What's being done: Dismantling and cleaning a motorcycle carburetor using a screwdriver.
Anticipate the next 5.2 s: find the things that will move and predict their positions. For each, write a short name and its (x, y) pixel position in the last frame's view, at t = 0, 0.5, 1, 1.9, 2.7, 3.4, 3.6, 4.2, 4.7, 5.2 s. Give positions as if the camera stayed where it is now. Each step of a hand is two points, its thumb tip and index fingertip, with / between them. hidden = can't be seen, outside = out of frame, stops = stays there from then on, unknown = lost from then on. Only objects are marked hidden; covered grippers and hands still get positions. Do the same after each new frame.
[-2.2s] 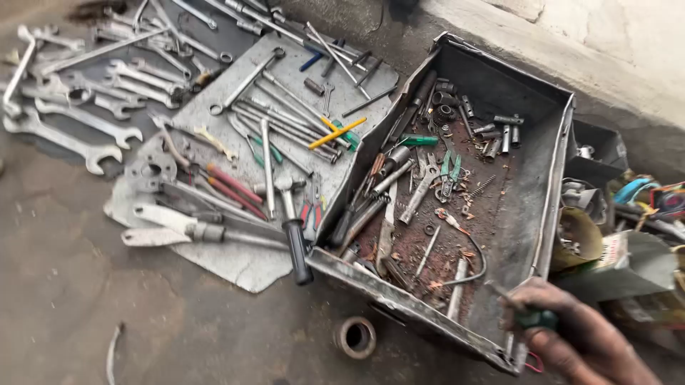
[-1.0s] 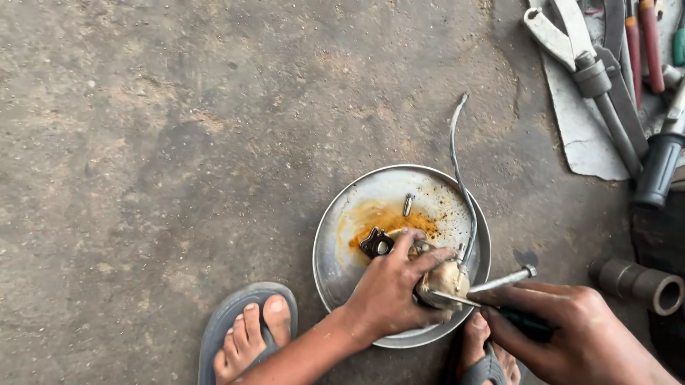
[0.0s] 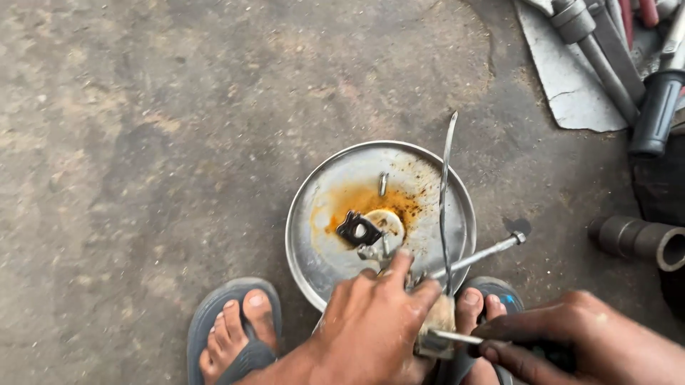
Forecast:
green-handled screwdriver: (498, 345) (463, 356) (449, 346) (512, 323) (474, 321) (490, 275) (475, 276) (483, 279) (477, 274) (472, 285)
metal carburetor with hose: (423, 310) (415, 300) (411, 303) (427, 296) (420, 290) (401, 256) (411, 262) stops
left hand: (414, 355)/(428, 294) (408, 316)/(423, 285) (402, 310)/(415, 286) (415, 344)/(434, 281) (407, 337)/(423, 272) (419, 312)/(412, 237) (429, 311)/(426, 240) (427, 317)/(426, 245) stops
right hand: (500, 361)/(475, 342) (505, 347)/(481, 342) (503, 332)/(466, 327) (519, 324)/(496, 300) (503, 327)/(487, 291) (519, 301)/(509, 271) (503, 292)/(492, 265) (507, 294)/(497, 270) (499, 281)/(484, 263) (503, 288)/(488, 268)

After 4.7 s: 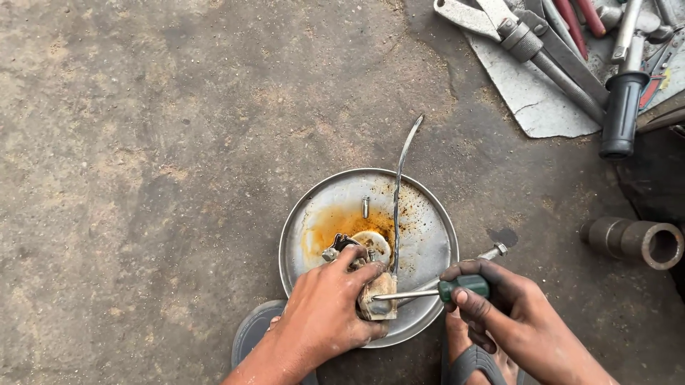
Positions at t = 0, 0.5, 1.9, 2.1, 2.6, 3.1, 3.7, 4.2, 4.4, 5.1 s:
green-handled screwdriver: (441, 291) (439, 303) (445, 283) (439, 281) (450, 287) (446, 286) (446, 282) (440, 273) (438, 279) (464, 280)
metal carburetor with hose: (370, 286) (371, 287) (372, 281) (371, 281) (377, 283) (374, 283) (374, 283) (372, 283) (372, 282) (344, 293)
left hand: (384, 334)/(381, 266) (382, 335)/(381, 269) (386, 330)/(381, 262) (385, 328)/(380, 264) (389, 328)/(384, 267) (387, 328)/(382, 263) (387, 328)/(381, 265) (384, 328)/(380, 265) (384, 328)/(379, 263) (358, 329)/(359, 275)
right hand: (458, 295)/(450, 280) (467, 302)/(455, 284) (458, 297)/(443, 266) (471, 274)/(459, 280) (465, 286)/(453, 268) (455, 310)/(434, 277) (463, 299)/(442, 261) (458, 293)/(439, 265) (468, 264)/(444, 258) (488, 304)/(475, 266)

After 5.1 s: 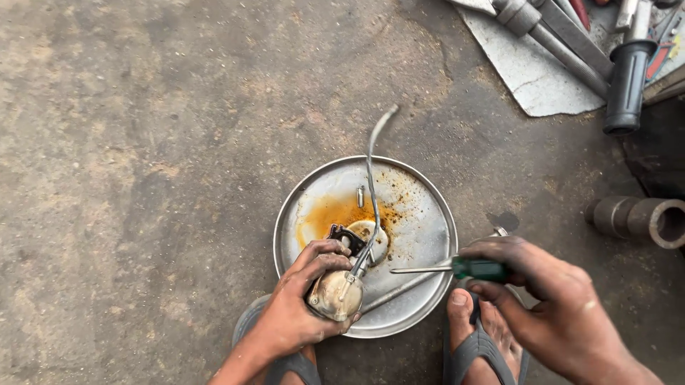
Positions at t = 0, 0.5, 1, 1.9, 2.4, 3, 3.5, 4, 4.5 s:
green-handled screwdriver: (454, 268) (426, 279) (420, 278) (413, 277) (404, 249) (415, 242) (388, 246) (381, 247) (407, 241)
metal carburetor with hose: (336, 289) (347, 286) (346, 286) (334, 307) (332, 262) (334, 221) stops
left hand: (352, 324)/(350, 269) (367, 319)/(359, 264) (362, 319)/(358, 264) (334, 335)/(352, 280) (341, 243)/(339, 223) (346, 249)/(317, 200) (322, 212)/(320, 191) (322, 213)/(317, 192) (322, 218)/(318, 199)
right hand: (479, 291)/(464, 254) (445, 298)/(431, 265) (446, 304)/(425, 265) (410, 288)/(404, 268) (409, 243)/(410, 244) (422, 239)/(415, 239) (396, 263)/(387, 236) (388, 262)/(378, 237) (425, 239)/(411, 233)

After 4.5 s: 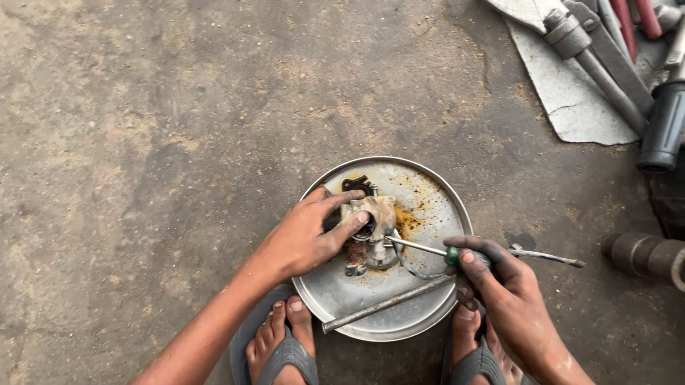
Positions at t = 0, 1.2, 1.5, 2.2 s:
left hand: (364, 220)/(356, 196) (364, 269)/(336, 201) (361, 269)/(348, 206) (347, 261)/(348, 202)
right hand: (468, 257)/(450, 247) (455, 261)/(443, 249) stops

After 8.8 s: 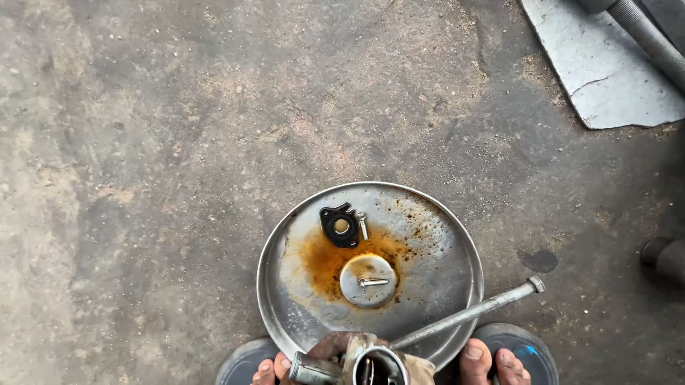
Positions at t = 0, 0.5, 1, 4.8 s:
green-handled screwdriver: hidden hidden (436, 382) (418, 384)
metal carburetor with hose: hidden hidden (358, 335) (354, 361)

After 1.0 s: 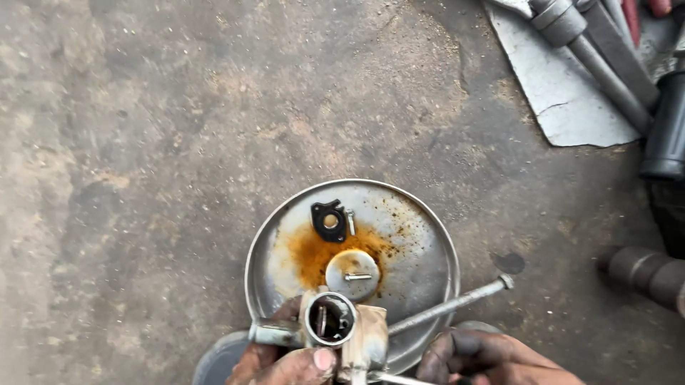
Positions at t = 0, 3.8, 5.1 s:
green-handled screwdriver: (412, 381) outside outside
metal carburetor with hose: (336, 332) (332, 358) (326, 358)
left hand: (321, 358)/(343, 319) outside/(319, 309) outside/(303, 310)
right hand: (456, 364)/(430, 364) outside/(429, 374) outside/(444, 367)

